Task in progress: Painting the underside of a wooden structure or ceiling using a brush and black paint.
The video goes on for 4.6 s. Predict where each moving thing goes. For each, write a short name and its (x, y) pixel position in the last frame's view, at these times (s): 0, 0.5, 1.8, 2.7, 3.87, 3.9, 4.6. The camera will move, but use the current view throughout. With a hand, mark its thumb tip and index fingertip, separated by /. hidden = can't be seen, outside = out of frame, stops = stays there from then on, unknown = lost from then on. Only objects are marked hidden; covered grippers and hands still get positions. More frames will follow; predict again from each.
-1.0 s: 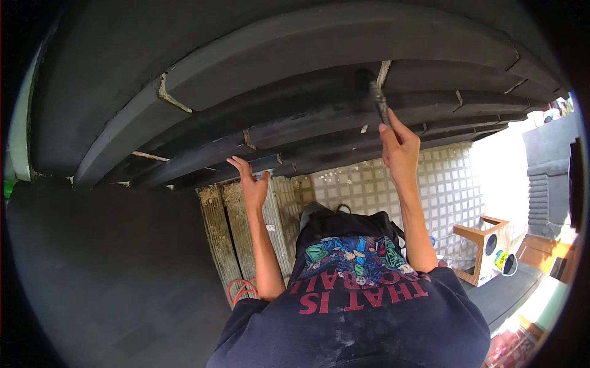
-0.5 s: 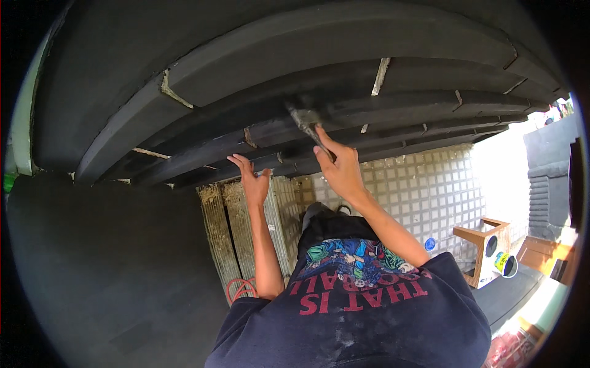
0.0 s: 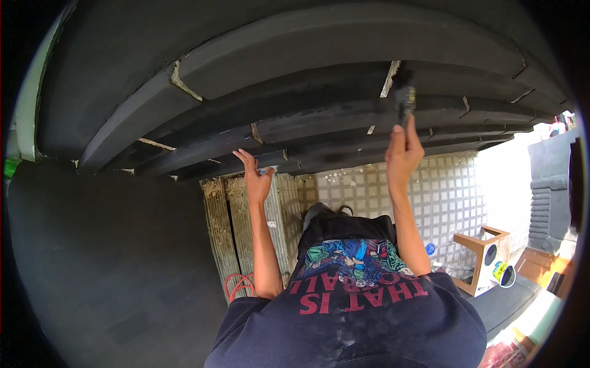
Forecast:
paintbrush with black bristles: (406, 97) (309, 129) (362, 103) (295, 116) (199, 153) (188, 158) (344, 116)
small plastic paint cup: (265, 171) (267, 171) (261, 182) (238, 178) hidden hidden (239, 180)
left hand: (270, 168)/(239, 146) (271, 170)/(240, 147) (268, 179)/(248, 150) (239, 173)/(209, 154) (244, 176)/(213, 153) stops
right hand: (393, 129)/(400, 116) (325, 148)/(328, 128) (351, 131)/(365, 116) (286, 146)/(298, 128) (218, 170)/(222, 155) (207, 174)/(210, 156) (335, 150)/(336, 144)

